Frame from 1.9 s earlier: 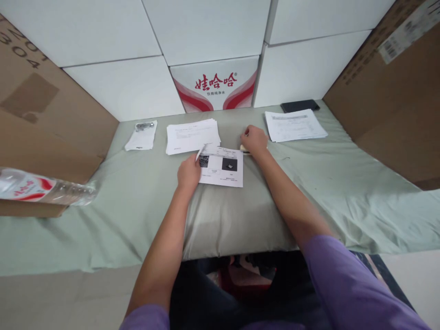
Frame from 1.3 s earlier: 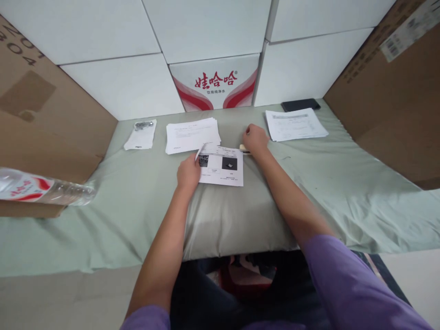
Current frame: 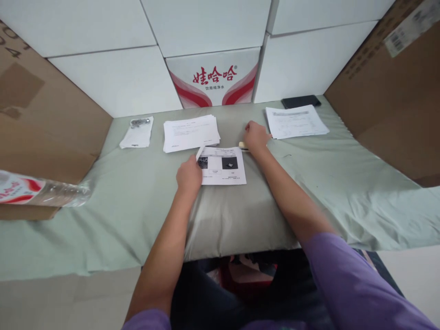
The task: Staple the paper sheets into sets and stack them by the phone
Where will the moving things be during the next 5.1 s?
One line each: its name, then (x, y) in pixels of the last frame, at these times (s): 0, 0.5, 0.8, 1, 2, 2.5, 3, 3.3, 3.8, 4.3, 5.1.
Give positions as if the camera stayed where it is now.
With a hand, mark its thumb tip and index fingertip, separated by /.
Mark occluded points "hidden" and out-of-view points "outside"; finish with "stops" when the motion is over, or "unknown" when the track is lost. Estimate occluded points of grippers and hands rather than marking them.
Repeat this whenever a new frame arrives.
paper set with two dark photos: (223, 166) (224, 166) (223, 166) (223, 166) (222, 165) (212, 160) (187, 139) (201, 128) (309, 106) (295, 119) (305, 119)
left hand: (196, 162)/(197, 163) (197, 162)/(199, 162) (196, 162)/(199, 163) (196, 162)/(199, 162) (197, 161)/(199, 162) (185, 157)/(187, 155) (160, 145)/(161, 140) (171, 145)/(176, 144) (183, 149)/(187, 151) (185, 150)/(189, 152) (193, 150)/(193, 138)
right hand: (251, 131)/(245, 131) (251, 131)/(245, 131) (252, 133)/(245, 131) (252, 132)/(245, 131) (248, 132)/(241, 130) (247, 124)/(241, 123) (212, 146)/(211, 147) (230, 128)/(235, 140) (331, 113)/(334, 115) (315, 126)/(326, 121) (196, 166)/(196, 168)

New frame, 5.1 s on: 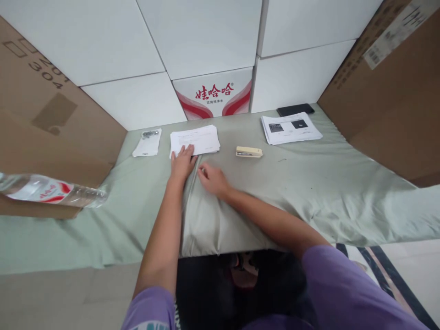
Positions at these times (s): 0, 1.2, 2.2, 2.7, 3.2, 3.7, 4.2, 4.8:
white paper set with lines of text: (195, 139) (222, 139) (236, 122) (234, 122) (236, 123) (235, 119) (239, 108) (208, 152)
left hand: (196, 158)/(195, 147) (204, 159)/(203, 150) (193, 158)/(193, 154) (189, 155)/(190, 155) (188, 156)/(190, 153) (172, 149)/(173, 146) (184, 151)/(188, 151) (186, 155)/(189, 151)
right hand: (197, 172)/(197, 174) (235, 138)/(233, 132) (252, 122)/(252, 112) (250, 123)/(249, 112) (249, 122)/(248, 112) (253, 120)/(252, 111) (254, 116)/(254, 110) (213, 154)/(214, 145)

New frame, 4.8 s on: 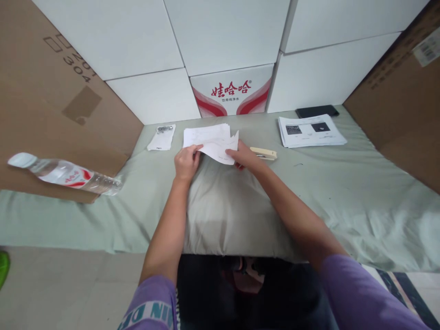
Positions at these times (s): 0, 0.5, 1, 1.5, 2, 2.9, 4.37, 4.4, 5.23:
white paper set with lines of text: (220, 149) (222, 149) (237, 141) (251, 160) (250, 161) (224, 166) (228, 167) stops
left hand: (198, 151)/(201, 147) (202, 153)/(204, 149) (222, 172)/(202, 138) (231, 159)/(227, 154) (229, 158)/(230, 155) (205, 156)/(207, 153) (207, 158)/(209, 156) stops
right hand: (225, 152)/(227, 143) (231, 146)/(233, 138) (259, 145)/(258, 140) (267, 160)/(266, 155) (266, 159)/(262, 157) (287, 150)/(285, 149) (257, 153)/(250, 148) (257, 153)/(250, 148) (256, 136)/(252, 133)

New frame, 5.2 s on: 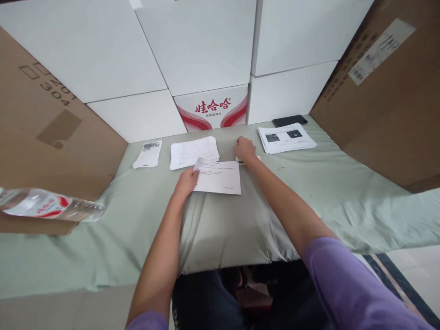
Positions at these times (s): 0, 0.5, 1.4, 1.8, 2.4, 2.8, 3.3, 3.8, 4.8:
white paper set with lines of text: (217, 177) (215, 179) (218, 181) (218, 181) (218, 181) (219, 183) (207, 181) (212, 177) (289, 128)
left hand: (197, 170)/(199, 168) (198, 175)/(200, 174) (250, 137)/(249, 140) (245, 140)/(247, 142) (222, 152)/(221, 148) (198, 178)/(190, 177) (183, 172)/(175, 176) (186, 170)/(180, 174) (196, 168)/(192, 170)

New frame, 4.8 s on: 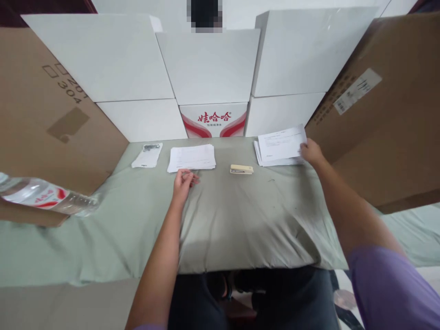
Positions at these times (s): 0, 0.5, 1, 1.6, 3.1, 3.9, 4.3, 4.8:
white paper set with lines of text: (282, 144) (276, 151) stops
white paper set with printed form: hidden hidden hidden (192, 156) (191, 156) (197, 152) (223, 143) (229, 143)
left hand: (194, 173)/(189, 174) (196, 173)/(191, 174) (198, 174)/(193, 174) (196, 174)/(195, 179) (192, 168)/(193, 166) (183, 161)/(187, 161) (184, 164)/(176, 158) (179, 169)/(165, 169)
right hand: (303, 145)/(300, 144) (294, 152)/(294, 149) (293, 153)/(298, 146) (241, 155)/(240, 149) (218, 161)/(218, 156) (217, 147)/(213, 154) (229, 145)/(229, 141) (234, 143)/(235, 140)

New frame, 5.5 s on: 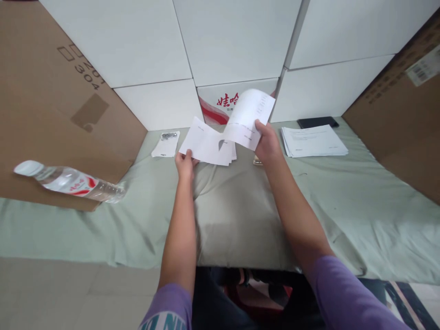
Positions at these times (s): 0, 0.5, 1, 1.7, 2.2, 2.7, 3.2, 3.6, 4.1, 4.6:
white paper set with printed form: (247, 117) (221, 138) (207, 133) (252, 172) (257, 168) (231, 167) (229, 170) (231, 173) stops
left hand: (190, 149)/(188, 146) (196, 153)/(194, 141) (190, 150)/(187, 135) (234, 164)/(233, 158) (238, 164)/(236, 159) (215, 159)/(215, 155) (214, 163)/(215, 160) (214, 164)/(216, 162) (217, 165)/(218, 163) (214, 167)/(215, 164)
right hand: (255, 119)/(252, 119) (232, 140)/(232, 138) unknown

